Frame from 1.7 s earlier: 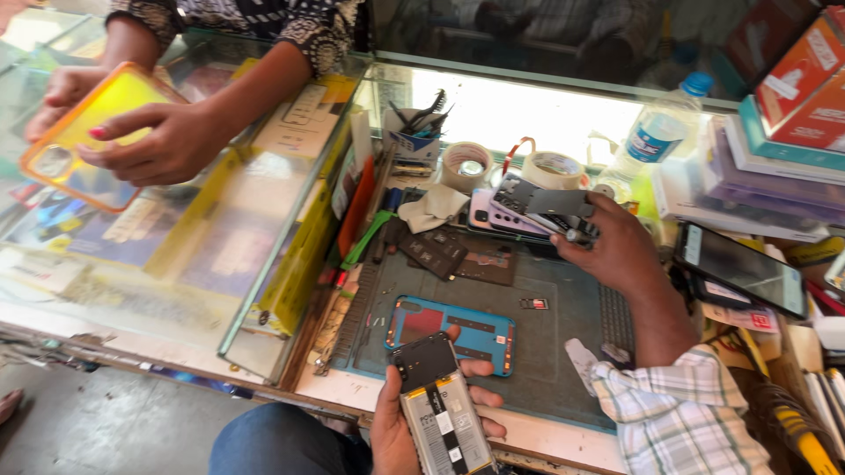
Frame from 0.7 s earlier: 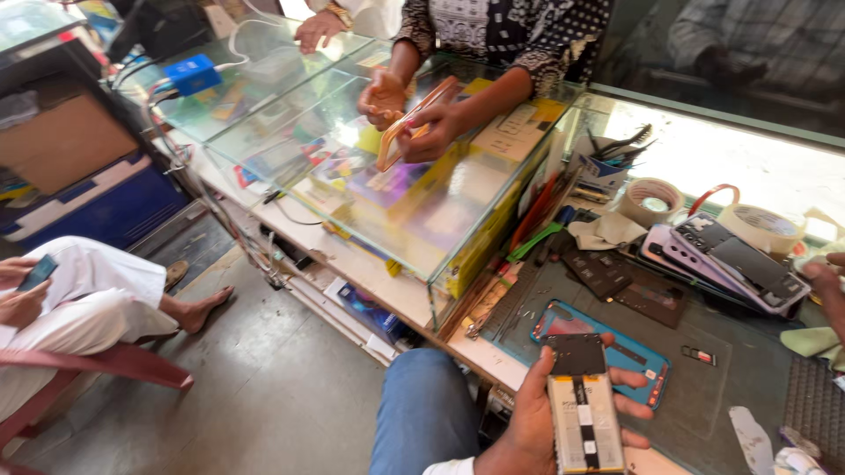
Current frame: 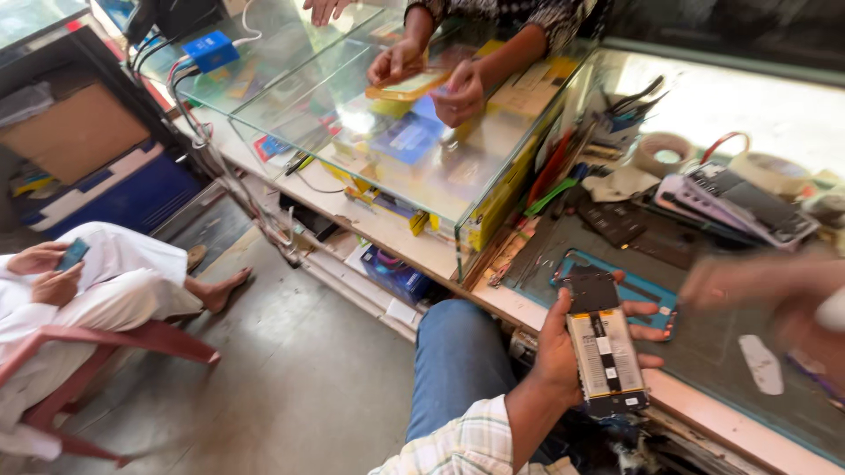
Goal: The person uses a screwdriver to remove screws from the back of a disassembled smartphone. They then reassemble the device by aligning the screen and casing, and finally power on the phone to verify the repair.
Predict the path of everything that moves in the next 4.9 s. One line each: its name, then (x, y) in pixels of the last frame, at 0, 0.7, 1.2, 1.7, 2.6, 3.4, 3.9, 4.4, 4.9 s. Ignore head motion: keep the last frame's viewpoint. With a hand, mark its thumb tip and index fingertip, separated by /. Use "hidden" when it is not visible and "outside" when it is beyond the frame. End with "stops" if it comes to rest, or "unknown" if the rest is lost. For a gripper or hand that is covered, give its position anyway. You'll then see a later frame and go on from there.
opened smartphone with exposed battery: (603, 346) (602, 347) (616, 365) (611, 366) (605, 368) stops
grey precision screwdriver: hidden (745, 329) (726, 319) (679, 318) (666, 317) (676, 328) (681, 318) (678, 316) (668, 319)
left hand: (561, 284)/(619, 283) (559, 283)/(617, 287) (566, 299)/(644, 294) (563, 301)/(636, 296) (558, 306)/(623, 304) (561, 308)/(634, 304) stops
right hand: (731, 336)/(673, 331) (711, 338)/(703, 319) (710, 328)/(735, 305) (667, 327)/(708, 286) (644, 323)/(672, 285) (651, 335)/(689, 304) (646, 329)/(682, 284) (663, 325)/(685, 281) (669, 326)/(680, 285)

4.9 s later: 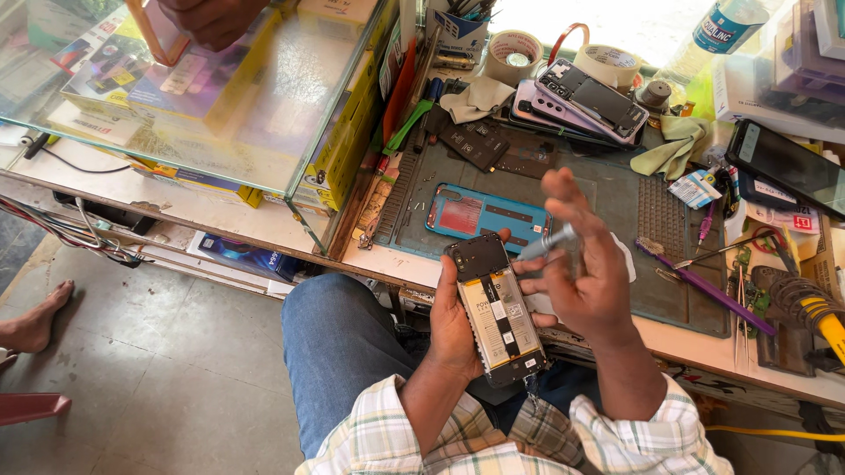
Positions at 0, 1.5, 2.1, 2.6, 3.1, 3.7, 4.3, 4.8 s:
opened smartphone with exposed battery: (495, 310) (494, 307) (494, 308) (493, 308) (494, 308) (498, 308) (497, 309) (424, 356)
grey precision screwdriver: (544, 245) (540, 241) (545, 242) (542, 244) (534, 249) (537, 244) (536, 246) (423, 308)
left hand: (439, 256)/(507, 230) (440, 256)/(510, 239) (439, 256)/(505, 234) (439, 256)/(505, 233) (438, 255)/(501, 231) (441, 256)/(505, 231) (441, 254)/(506, 231) (364, 307)/(427, 296)
right hand: (546, 251)/(550, 208) (536, 255)/(558, 194) (538, 257)/(561, 197) (532, 258)/(556, 204) (529, 262)/(548, 212) (535, 251)/(547, 207) (540, 253)/(548, 212) (417, 319)/(412, 267)

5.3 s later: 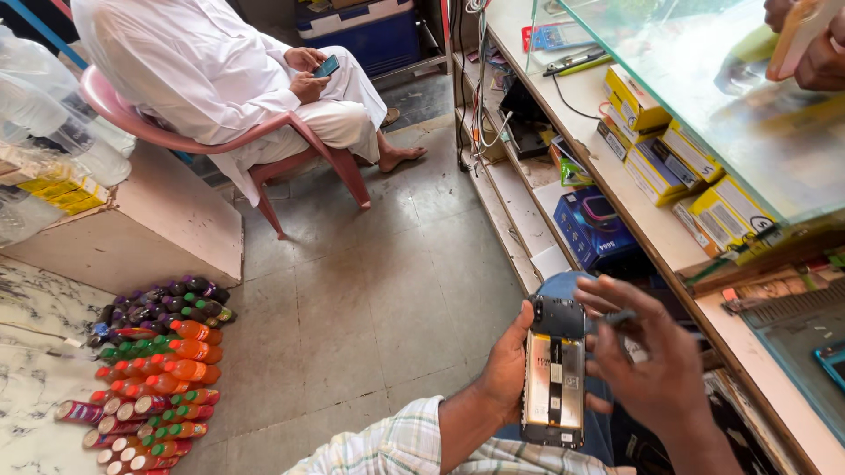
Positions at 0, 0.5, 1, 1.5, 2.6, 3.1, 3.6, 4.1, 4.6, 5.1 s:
opened smartphone with exposed battery: (554, 373) (534, 375) (536, 367) (545, 362) (571, 353) (559, 368) (560, 363) (564, 368) stops
grey precision screwdriver: (611, 319) (577, 316) (595, 321) (789, 337) outside (602, 320) (593, 317) (593, 325) (585, 322) (580, 317)
left hand: (519, 297)/(589, 319) (499, 307)/(566, 313) (500, 307)/(568, 311) (513, 298)/(580, 303) (541, 290)/(607, 298) (520, 303)/(586, 308) (523, 302)/(587, 303) (528, 301)/(586, 310) (532, 313)/(586, 321) (528, 306)/(589, 321)
right hand: (593, 325)/(605, 276) (561, 329)/(576, 279) (587, 335)/(611, 289) (761, 336)/(810, 316) outside (577, 330)/(610, 286) (575, 325)/(604, 285) (566, 334)/(594, 303) (583, 333)/(595, 289) (584, 327)/(582, 288)

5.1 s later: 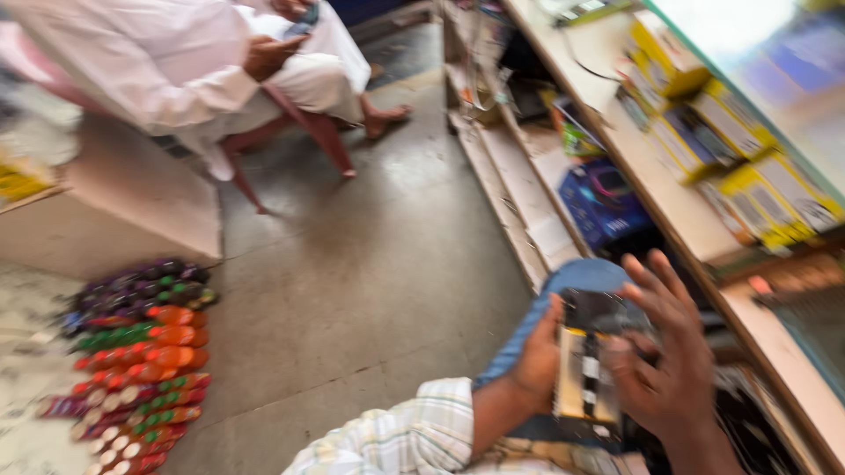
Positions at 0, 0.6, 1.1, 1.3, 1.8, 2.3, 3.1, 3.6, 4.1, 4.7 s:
grey precision screwdriver: (621, 323) (630, 315) (624, 324) (632, 323) (636, 327) (636, 328) (635, 331) (829, 364) outside outside
left hand: (551, 296)/(620, 318) (551, 294)/(621, 316) (559, 293)/(620, 323) (559, 302)/(624, 322) (559, 301)/(625, 313) (558, 300)/(620, 322) (553, 297)/(624, 302) (550, 297)/(629, 300) stops
right hand: (623, 334)/(628, 292) (624, 327)/(629, 289) (632, 332)/(638, 288) (621, 336)/(640, 294) (629, 337)/(654, 292) (617, 341)/(659, 282) (622, 345)/(666, 291) (805, 366)/(842, 345) outside outside

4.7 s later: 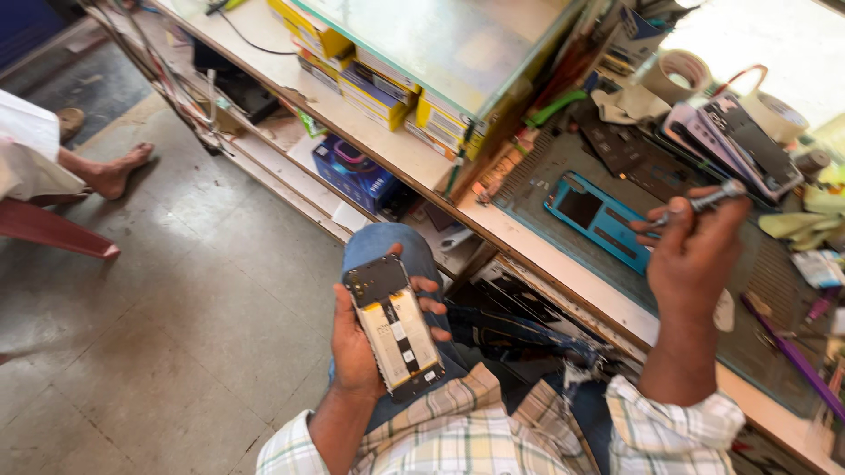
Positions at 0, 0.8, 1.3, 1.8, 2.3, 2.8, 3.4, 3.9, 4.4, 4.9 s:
opened smartphone with exposed battery: (395, 329) (417, 340) (423, 345) (435, 335) (435, 333) (430, 330) (497, 332) (515, 341) stops
grey precision screwdriver: (697, 205) (418, 297) (428, 303) (415, 305) (417, 305) (416, 294) (513, 280) (536, 298) (545, 295) (583, 288)
left hand: (333, 283)/(400, 247) (359, 291)/(420, 265) (371, 293)/(427, 270) (388, 292)/(436, 288) (386, 294)/(434, 277) (382, 283)/(431, 272) (456, 269)/(518, 276) (476, 281)/(536, 295) (480, 271)/(553, 301) (481, 272)/(551, 285)
right hand: (679, 198)/(694, 200) (404, 314)/(422, 266) (413, 318)/(426, 277) (415, 325)/(413, 269) (426, 305)/(416, 263) (425, 289)/(414, 257) (531, 284)/(537, 232) (557, 304)/(544, 264) (516, 314)/(551, 257) (568, 302)/(631, 244)

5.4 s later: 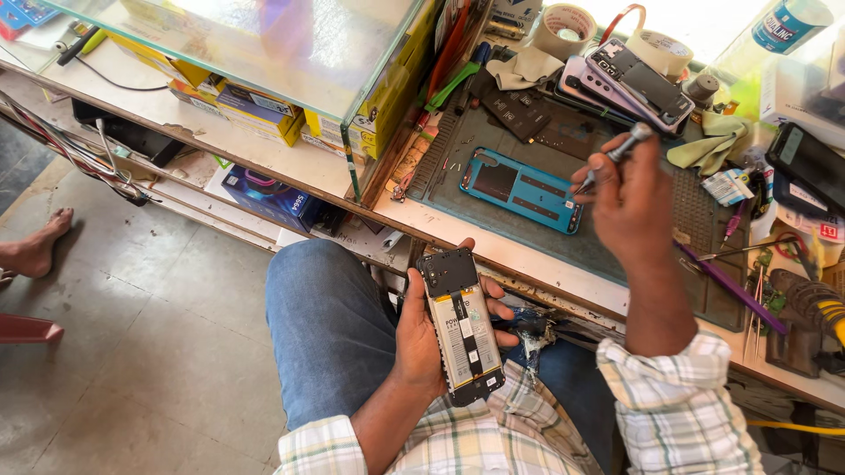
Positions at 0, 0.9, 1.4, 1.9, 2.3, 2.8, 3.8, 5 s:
opened smartphone with exposed battery: (462, 327) (478, 349) (477, 349) (482, 355) (488, 351) (517, 346) (565, 345) (562, 314)
grey precision screwdriver: (611, 158) (499, 277) (492, 285) (491, 290) (495, 288) (546, 275) (627, 262) (610, 230)
left hand: (409, 269)/(470, 240) (432, 287)/(507, 294) (432, 285)/(505, 295) (439, 290)/(511, 303) (442, 285)/(503, 304) (476, 275)/(541, 267) (531, 264)/(604, 308) (527, 245)/(598, 271)
right hand: (597, 153)/(609, 150) (474, 292)/(511, 240) (466, 301)/(502, 257) (475, 309)/(497, 266) (493, 315)/(511, 267) (546, 294)/(565, 236) (602, 286)/(659, 224) (601, 252)/(641, 193)

